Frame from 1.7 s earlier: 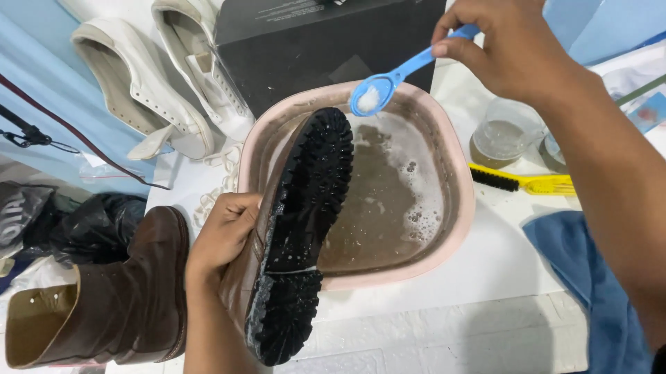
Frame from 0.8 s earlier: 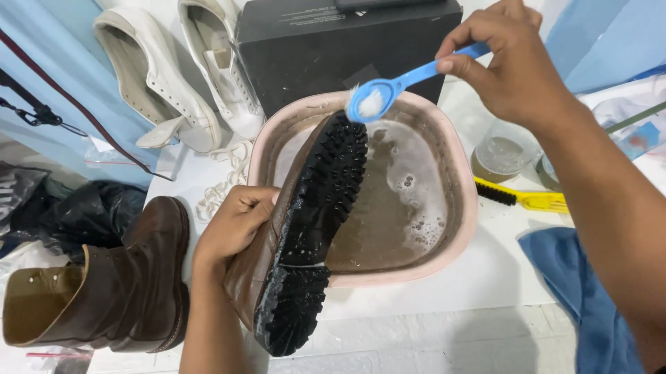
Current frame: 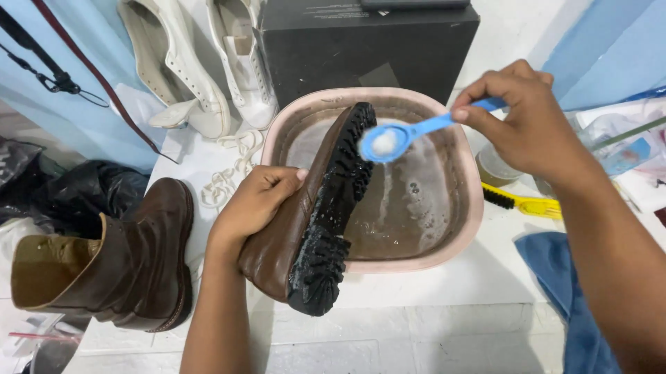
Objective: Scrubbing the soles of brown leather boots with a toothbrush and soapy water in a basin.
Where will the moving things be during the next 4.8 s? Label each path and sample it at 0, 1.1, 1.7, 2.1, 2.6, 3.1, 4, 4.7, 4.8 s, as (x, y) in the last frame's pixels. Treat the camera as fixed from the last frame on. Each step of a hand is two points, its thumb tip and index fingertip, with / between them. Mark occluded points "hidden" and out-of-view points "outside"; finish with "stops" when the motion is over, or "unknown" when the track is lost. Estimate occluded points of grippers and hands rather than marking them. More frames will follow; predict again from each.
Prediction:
brown leather boot: (309, 216) (313, 202) (320, 196) (321, 192) (322, 193) (323, 195) (323, 189) (319, 183) (320, 167)
blue scrub brush with white bristles: (439, 122) (413, 139) (407, 172) (416, 154) (418, 155) (412, 168) (425, 148) (421, 157) (443, 139)
left hand: (306, 171)/(283, 201) (305, 157)/(312, 175) (308, 155)/(309, 168) (310, 155)/(305, 187) (314, 161)/(307, 165) (321, 162)/(319, 169) (318, 157)/(323, 162) (304, 154)/(310, 149) (301, 152)/(297, 134)
right hand: (448, 120)/(449, 119) (421, 133)/(429, 134) (416, 152)/(424, 154) (426, 148)/(439, 151) (425, 154)/(433, 155) (416, 168)/(431, 164) (428, 151)/(435, 151) (427, 153)/(437, 153) (445, 133)/(455, 139)

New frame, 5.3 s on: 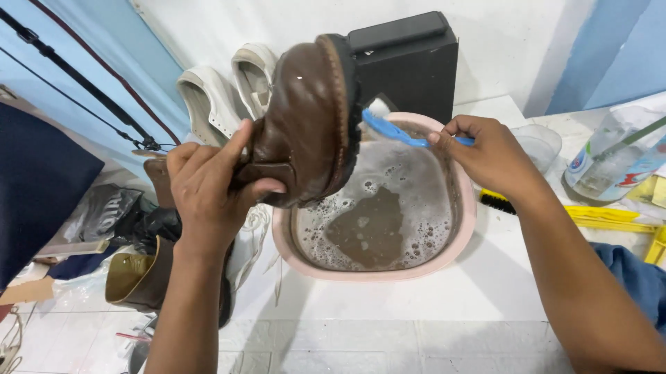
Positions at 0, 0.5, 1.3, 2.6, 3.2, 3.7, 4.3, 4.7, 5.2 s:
brown leather boot: (291, 130) (328, 160) (336, 162) (280, 170) (277, 179) (271, 183) (273, 185) (273, 183) (290, 186)
blue scrub brush with white bristles: (418, 142) (404, 148) (386, 155) (379, 152) (460, 133) outside (621, 135) outside (384, 111)
left hand: (281, 186)/(234, 119) (312, 167)/(338, 156) (319, 171)/(345, 160) (267, 155)/(286, 156) (257, 168)/(260, 160) (252, 176)/(258, 167) (246, 173)/(254, 161) (252, 175)/(252, 165) (270, 177)/(260, 164)
right hand: (432, 132)/(442, 147) (412, 149)/(384, 173) (391, 169)/(366, 183) (403, 152)/(406, 158) (471, 151)/(487, 147) outside (647, 133)/(647, 143) outside (386, 106)/(406, 105)

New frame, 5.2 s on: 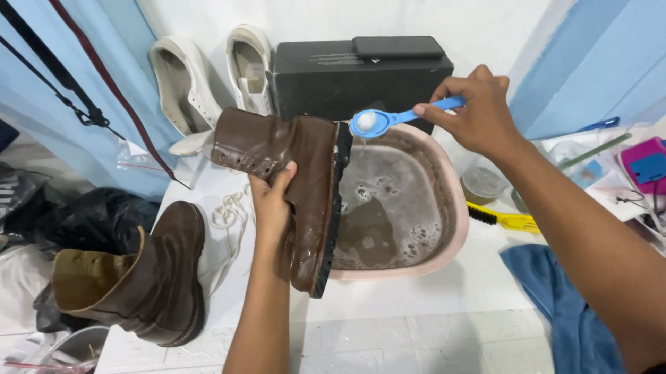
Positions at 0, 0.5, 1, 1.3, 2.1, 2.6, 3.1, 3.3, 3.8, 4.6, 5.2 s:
blue scrub brush with white bristles: (412, 114) (391, 110) (392, 112) (385, 115) (373, 165) (366, 179) (367, 183) (368, 206) (366, 239) (369, 270) (376, 244)
left hand: (289, 166)/(271, 152) (294, 168)/(272, 151) (293, 171)/(273, 154) (292, 168)/(272, 154) (289, 168)/(268, 151) (285, 170)/(262, 154) (284, 171)/(258, 153) (280, 170)/(256, 154) (276, 171)/(249, 152) (277, 175)/(257, 164) (281, 168)/(251, 148)
right hand: (417, 110)/(433, 111) (394, 109)/(410, 105) (394, 113)/(412, 108) (388, 116)/(407, 108) (375, 155)/(386, 143) (363, 178)/(382, 155) (363, 187)/(391, 163) (368, 198)/(400, 172) (371, 234)/(415, 207) (361, 266)/(408, 256) (379, 223)/(407, 204)

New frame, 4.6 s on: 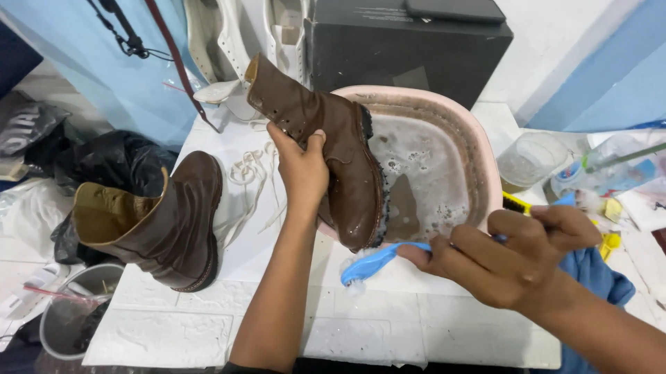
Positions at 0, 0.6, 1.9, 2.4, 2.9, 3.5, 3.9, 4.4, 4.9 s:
brown leather boot: (337, 148) (337, 148) (337, 149) (336, 150) (335, 144) (307, 121) (304, 116) (312, 118) (310, 118)
blue scrub brush with white bristles: (414, 247) (417, 221) (427, 150) (429, 221) (420, 210) (428, 87) (449, 155) (434, 26) (428, 27)
left hand: (313, 136)/(292, 121) (318, 128)/(288, 103) (322, 129)/(292, 108) (313, 136)/(294, 128) (318, 125)/(289, 102) (292, 115)/(273, 100) stops
right hand: (407, 242)/(460, 237) (425, 199)/(457, 181) (420, 141)/(454, 123) (432, 224)/(485, 219) (424, 184)/(463, 174) (433, 71)/(460, 82) (452, 150)/(466, 143) (454, 20)/(469, 18) (442, 21)/(455, 18)

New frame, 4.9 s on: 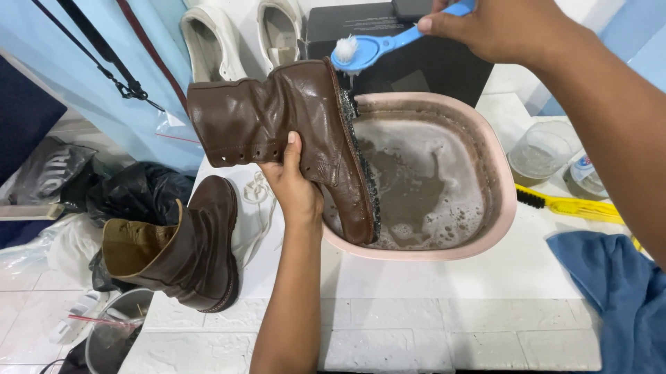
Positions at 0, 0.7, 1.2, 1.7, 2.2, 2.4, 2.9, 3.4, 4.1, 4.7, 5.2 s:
blue scrub brush with white bristles: (411, 35) (433, 101) (426, 157) (412, 39) (406, 51) (406, 73) (407, 105) (404, 136) (411, 154) (416, 163) (435, 161)
left hand: (291, 137)/(271, 126) (288, 138)/(268, 126) (285, 131)/(265, 129) (290, 137)/(268, 125) (290, 137)/(269, 124) (290, 137)/(269, 124) (288, 137)/(268, 126) (287, 137)/(265, 125) (280, 139)/(261, 129) stops
right hand: (423, 28)/(437, 23) (436, 101)/(452, 92) (442, 148)/(451, 144) (429, 34)/(447, 31) (420, 37)/(434, 34) (417, 53)/(434, 47) (418, 108)/(435, 100) (411, 133)/(422, 120) (419, 165)/(428, 149) (425, 165)/(433, 152) (450, 157)/(454, 146)

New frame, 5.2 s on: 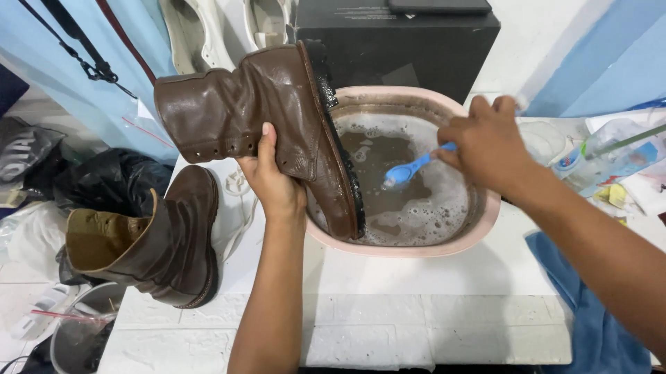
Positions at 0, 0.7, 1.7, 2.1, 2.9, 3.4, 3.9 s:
blue scrub brush with white bristles: (426, 159) (407, 138) (396, 140) (405, 150) (416, 161) (409, 162) (419, 169)
left hand: (265, 126)/(250, 120) (269, 128)/(255, 117) (273, 121)/(266, 111) (272, 122)/(267, 112) (278, 112)/(269, 114) (280, 121)/(274, 112) (280, 123)/(273, 114)
right hand: (441, 156)/(446, 145) (414, 140)/(423, 133) (410, 135)/(424, 135) (412, 154)/(423, 153) (425, 157)/(433, 154) (417, 158)/(426, 154) (424, 168)/(436, 168)

